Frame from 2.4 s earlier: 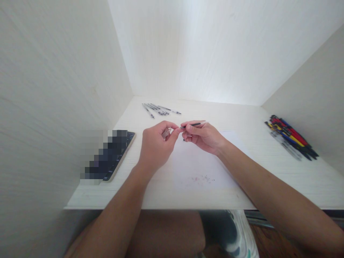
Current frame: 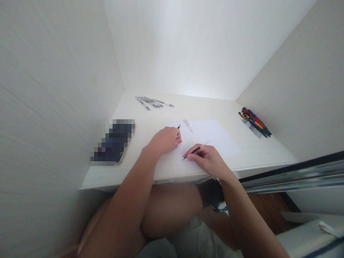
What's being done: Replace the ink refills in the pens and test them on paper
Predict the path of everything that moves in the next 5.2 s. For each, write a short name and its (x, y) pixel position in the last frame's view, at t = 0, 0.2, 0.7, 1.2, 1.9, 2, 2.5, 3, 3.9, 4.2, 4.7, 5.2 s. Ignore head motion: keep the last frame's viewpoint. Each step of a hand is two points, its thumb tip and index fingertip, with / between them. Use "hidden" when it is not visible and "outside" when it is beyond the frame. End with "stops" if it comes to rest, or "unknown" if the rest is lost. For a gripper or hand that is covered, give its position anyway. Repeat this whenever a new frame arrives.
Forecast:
clear pen with black ink refill: (195, 151) (195, 151) (195, 151) (218, 138) (219, 140) (220, 140) (221, 140) (218, 141) (222, 140) (222, 140) (223, 138) (225, 138)
left hand: (179, 140)/(178, 143) (179, 140)/(178, 143) (179, 139)/(178, 144) (196, 137)/(194, 140) (201, 138)/(202, 141) (202, 138)/(202, 141) (203, 139)/(201, 140) (203, 141)/(201, 142) (199, 128)/(195, 135) (200, 133)/(198, 136) (198, 124)/(193, 124) (199, 131)/(196, 127)
right hand: (186, 155)/(185, 158) (187, 154)/(185, 158) (186, 154)/(186, 158) (212, 137)/(210, 141) (214, 137)/(211, 140) (214, 137)/(211, 140) (216, 137)/(214, 140) (211, 140)/(207, 140) (216, 138)/(215, 138) (216, 137)/(214, 138) (217, 136)/(216, 136) (220, 136)/(218, 136)

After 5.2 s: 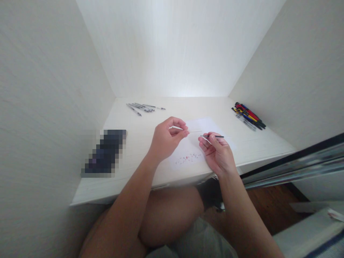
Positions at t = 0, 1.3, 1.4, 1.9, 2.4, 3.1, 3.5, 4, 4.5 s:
clear pen with black ink refill: (215, 136) (209, 138) (203, 138) (199, 138) (181, 125) (161, 121) (164, 123) (165, 127) (166, 129)
small black pen end plug: (172, 129) (172, 129) (172, 129) (172, 129) (172, 129) (172, 129) (173, 126) (173, 123) (172, 120)
left hand: (188, 132)/(185, 128) (193, 150)/(193, 146) (194, 151)/(195, 146) (193, 149)/(194, 142) (181, 136)/(179, 124) (161, 131)/(156, 112) (160, 134)/(160, 115) (160, 137)/(163, 122) (160, 138)/(165, 130)
right hand: (210, 135)/(209, 135) (200, 141)/(201, 138) (198, 142)/(200, 139) (199, 143)/(200, 138) (195, 133)/(196, 132) (173, 129)/(173, 125) (172, 130)/(170, 128) (173, 126)/(171, 125) (173, 122)/(171, 121)

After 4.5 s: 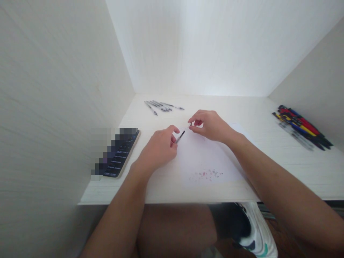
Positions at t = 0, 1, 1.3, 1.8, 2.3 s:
clear pen with black ink refill: (182, 135) (182, 137) (180, 142) (182, 146) (180, 148)
small black pen end plug: (191, 125) (189, 128) (191, 126) (193, 118) (188, 121)
left hand: (174, 145)/(180, 136) (176, 145)/(188, 134) (177, 148)/(186, 141) (181, 151)/(186, 147) (181, 152)/(184, 150)
right hand: (192, 127)/(189, 124) (189, 132)/(184, 129) (192, 129)/(187, 125) (193, 121)/(190, 116) (189, 124)/(185, 120)

